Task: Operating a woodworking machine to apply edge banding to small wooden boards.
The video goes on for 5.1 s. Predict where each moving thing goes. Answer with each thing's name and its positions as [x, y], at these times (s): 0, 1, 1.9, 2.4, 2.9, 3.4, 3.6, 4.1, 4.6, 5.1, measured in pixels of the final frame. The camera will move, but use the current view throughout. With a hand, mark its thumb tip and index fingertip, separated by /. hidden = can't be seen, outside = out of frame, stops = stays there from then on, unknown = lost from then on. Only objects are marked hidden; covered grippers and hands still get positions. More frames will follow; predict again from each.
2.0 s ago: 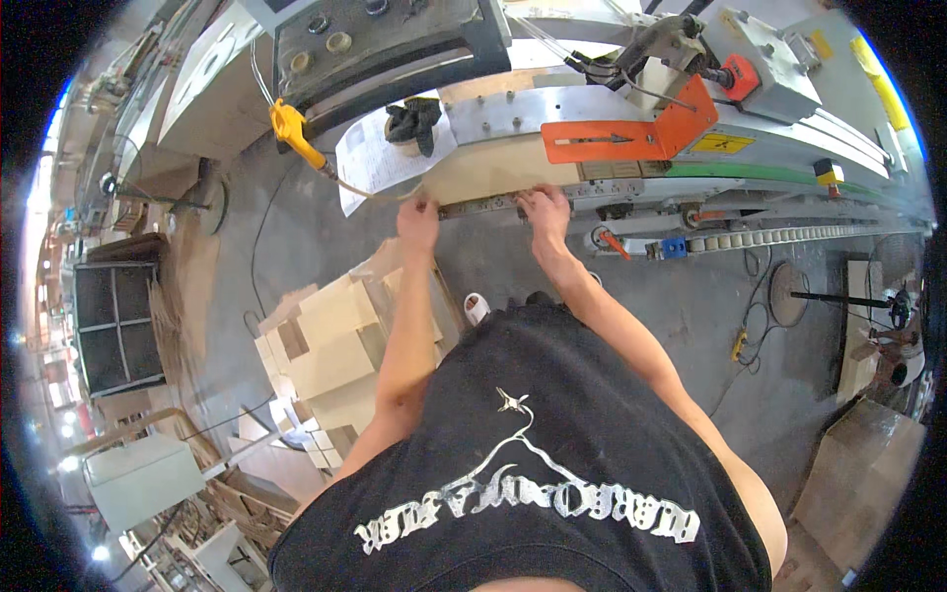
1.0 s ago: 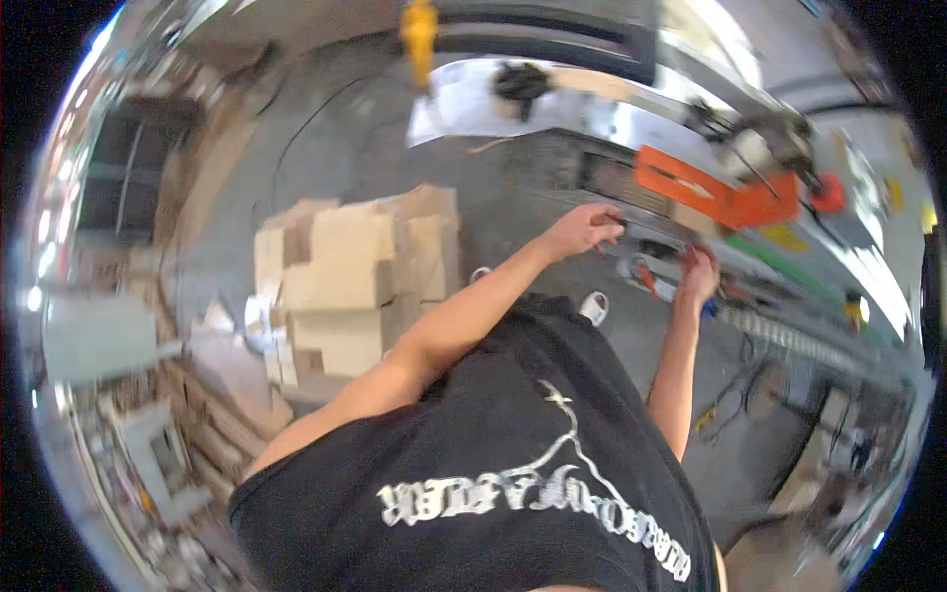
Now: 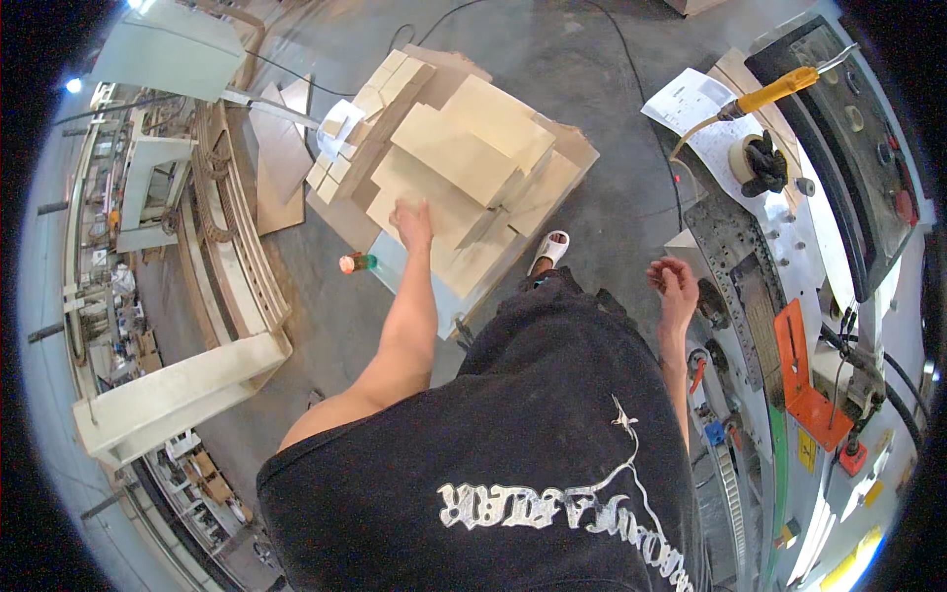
small light wooden board: [423, 200] [411, 207] [700, 283] [738, 269] [757, 289] [750, 337] [749, 342] hidden hidden hidden
small light wooden board: [451, 152] [451, 152] [451, 152] [451, 152] [451, 152] [451, 152] [451, 152] [448, 155] [458, 158] [712, 249]
left hand: [427, 202]/[401, 196] [382, 208]/[394, 209] [708, 240]/[705, 230] [668, 214]/[667, 193] [697, 251]/[698, 224] [724, 335]/[734, 315] [728, 339]/[733, 326] [445, 176]/[470, 136] [448, 186]/[485, 138] [692, 263]/[746, 252]
right hand: [670, 267]/[665, 259] [672, 304]/[667, 295] [676, 299]/[665, 287] [716, 274]/[703, 266] [732, 311]/[729, 298] [745, 373]/[751, 366] [746, 380]/[753, 373] [688, 314]/[687, 302] [679, 300]/[676, 288] [687, 324]/[685, 313]

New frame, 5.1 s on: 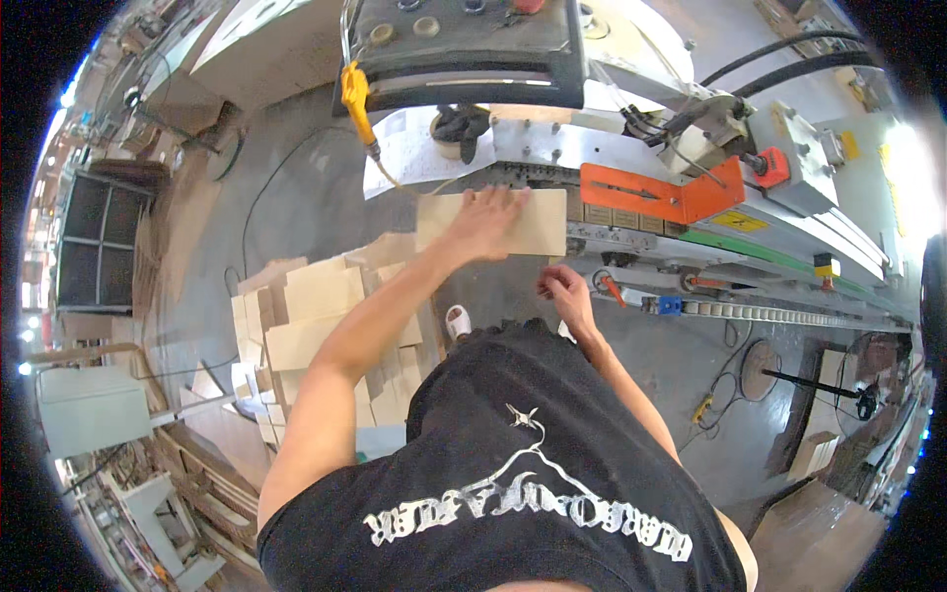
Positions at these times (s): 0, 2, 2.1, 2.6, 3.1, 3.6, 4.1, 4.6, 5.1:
small light wooden board: [491, 222] [590, 214] hidden hidden hidden hidden hidden hidden hidden
small light wooden board: [305, 343] hidden hidden hidden [327, 303] [329, 297] [364, 285] [495, 221] [486, 202]
left hand: [500, 243]/[521, 189] [552, 269]/[555, 269] [511, 276]/[512, 273] [432, 160]/[432, 130] [340, 370]/[328, 321] [343, 369]/[335, 318] [401, 307]/[396, 241] [535, 253]/[548, 197] [442, 233]/[417, 216]
right hand: [552, 278]/[543, 273] [600, 284]/[597, 274] [614, 299]/[613, 288] [686, 289]/[689, 276] [660, 303]/[670, 289] [665, 325]/[676, 297] [661, 317]/[671, 291] [594, 291]/[594, 280] [530, 238]/[523, 227]

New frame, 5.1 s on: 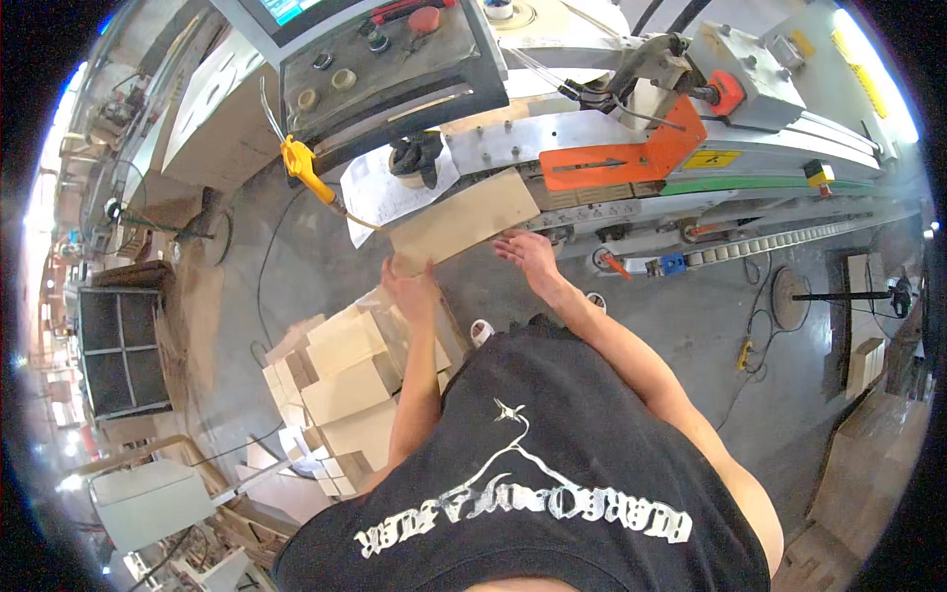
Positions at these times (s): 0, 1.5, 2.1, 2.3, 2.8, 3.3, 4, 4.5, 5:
small light wooden board: [462, 219] [634, 192] hidden hidden hidden hidden hidden hidden hidden
small light wooden board: [346, 394] [346, 394] hidden hidden hidden hidden [460, 288] [510, 265] [487, 242]
left hand: [431, 260]/[403, 251] [563, 253]/[557, 238] [386, 247]/[376, 228] [524, 150]/[516, 128] [535, 163]/[522, 133] [505, 190]/[488, 156] [479, 327]/[474, 264] [435, 271]/[416, 246] [421, 271]/[422, 263]
right hand: [514, 240]/[505, 231] [668, 258]/[666, 246] [614, 267]/[624, 255] [649, 279]/[651, 272] [638, 277]/[638, 266] [642, 280]/[639, 265] [510, 309]/[498, 295] [582, 288]/[568, 276] [569, 254]/[562, 250]

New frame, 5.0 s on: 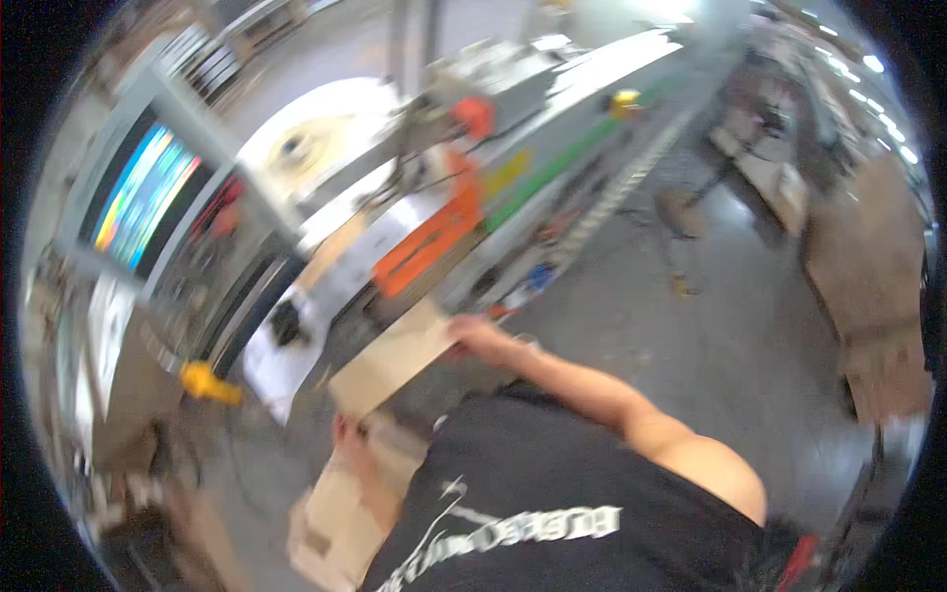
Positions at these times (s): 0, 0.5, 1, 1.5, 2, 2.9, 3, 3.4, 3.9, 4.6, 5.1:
small light wooden board: [391, 360] [376, 330] [397, 304] [504, 245] hidden hidden hidden hidden hidden hidden hidden
small light wooden board: hidden [349, 536] [349, 536] hidden hidden hidden hidden hidden hidden [410, 424] [446, 372]
left hand: [351, 413]/[350, 406] [343, 390]/[339, 388] [374, 362]/[367, 356] [477, 305]/[472, 289] [416, 383]/[411, 379] [358, 479]/[353, 483] [356, 482]/[350, 486] [342, 491]/[337, 499] [331, 472]/[329, 478] [379, 356]/[390, 377] [427, 303]/[425, 307]
right hand: [453, 331]/[447, 331] [421, 339]/[413, 327] [444, 304]/[443, 292] [530, 243]/[525, 242] [542, 274]/[543, 264] [534, 275]/[536, 269] [534, 276]/[536, 269] [537, 273]/[538, 266] [536, 272]/[537, 269] [472, 360]/[464, 343] [437, 406]/[427, 390]

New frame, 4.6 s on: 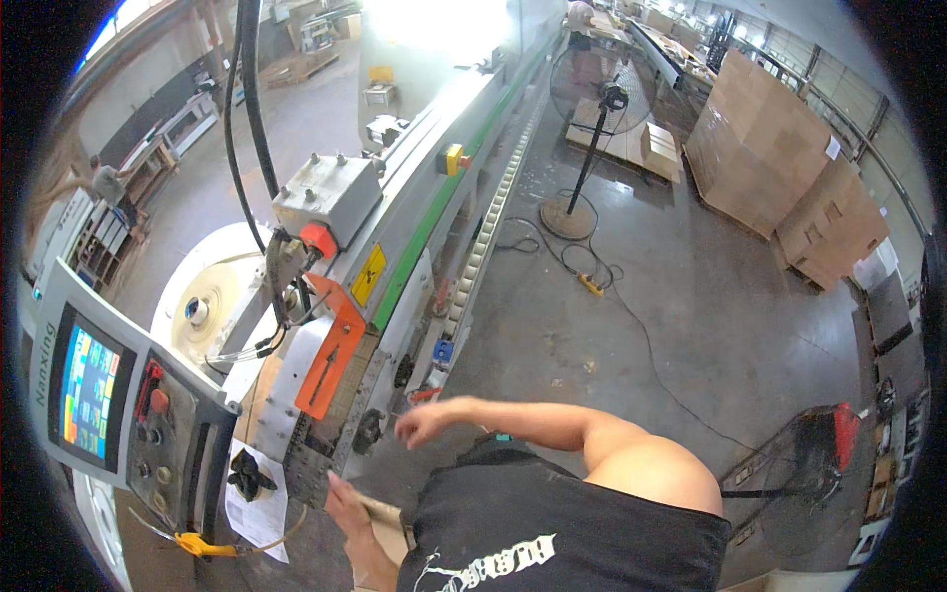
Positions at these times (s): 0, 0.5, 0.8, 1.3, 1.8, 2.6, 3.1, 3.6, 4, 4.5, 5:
small light wooden board: [382, 524] [386, 468] [390, 451] [363, 468] [340, 476] [310, 451] [326, 415] [352, 373] hidden hidden hidden
tape roll stuffed with black gloves: [249, 475] [249, 475] [249, 475] [249, 475] [249, 475] [249, 475] [249, 475] [249, 475] [249, 475] [257, 497] [251, 488]
left hand: [330, 476]/[350, 491] [346, 416]/[348, 419] [351, 487]/[341, 489] [360, 534]/[358, 526] [346, 533]/[345, 527] [322, 503]/[311, 504] [341, 465]/[327, 456] [374, 395]/[368, 386] [343, 489]/[348, 486] [286, 526]/[283, 529] [246, 521]/[240, 517]
right hand: [413, 447]/[401, 435] [399, 500]/[386, 489] [401, 466]/[395, 457] [376, 477]/[375, 474] [369, 454]/[371, 457] [348, 441]/[340, 436] [377, 383]/[369, 379] [407, 319]/[402, 315] [477, 351]/[473, 345] [278, 496]/[241, 470] [258, 488]/[234, 453]

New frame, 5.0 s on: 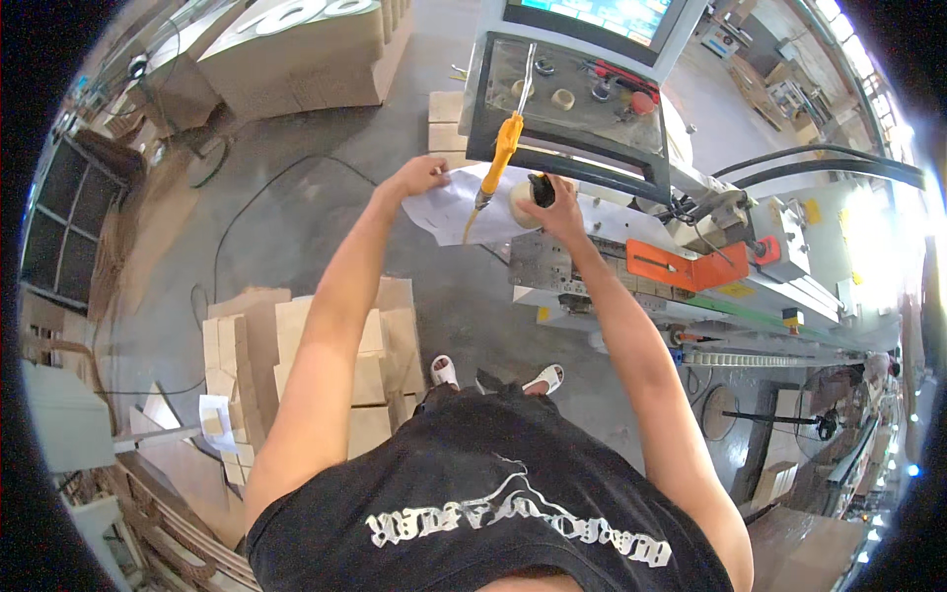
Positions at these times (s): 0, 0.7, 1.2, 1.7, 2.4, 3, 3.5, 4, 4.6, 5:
small light wooden board: [357, 382] [357, 382] [357, 382] [357, 382] [357, 382] [357, 382] [357, 382] [329, 383] stops
small light wooden board: [365, 428] [365, 428] [365, 428] [365, 428] [365, 428] [365, 428] [365, 428] [365, 428] [333, 443] [352, 433]
white printed paper sheet: [459, 204] [462, 190] [451, 173] [481, 184] [498, 165] [488, 190] stops
tape roll stuffed with black gloves: [533, 200] [517, 202] [488, 197] [499, 185] stops
left hand: [448, 184]/[445, 175] [471, 139]/[462, 136] [464, 160]/[459, 165] [488, 157]/[481, 152] [491, 179]/[486, 170] [439, 197]/[440, 205] [293, 346]/[282, 348] [297, 390]/[277, 395] [309, 448]/[299, 467] [285, 463]/[279, 458]
right hand: [522, 204]/[548, 172] [509, 223]/[527, 195] [486, 204]/[503, 197] [498, 200]/[507, 169] [497, 211]/[495, 162] [529, 199]/[542, 174] [517, 381]/[513, 375] [413, 380]/[409, 369] [459, 376]/[453, 372] [510, 362]/[502, 359]

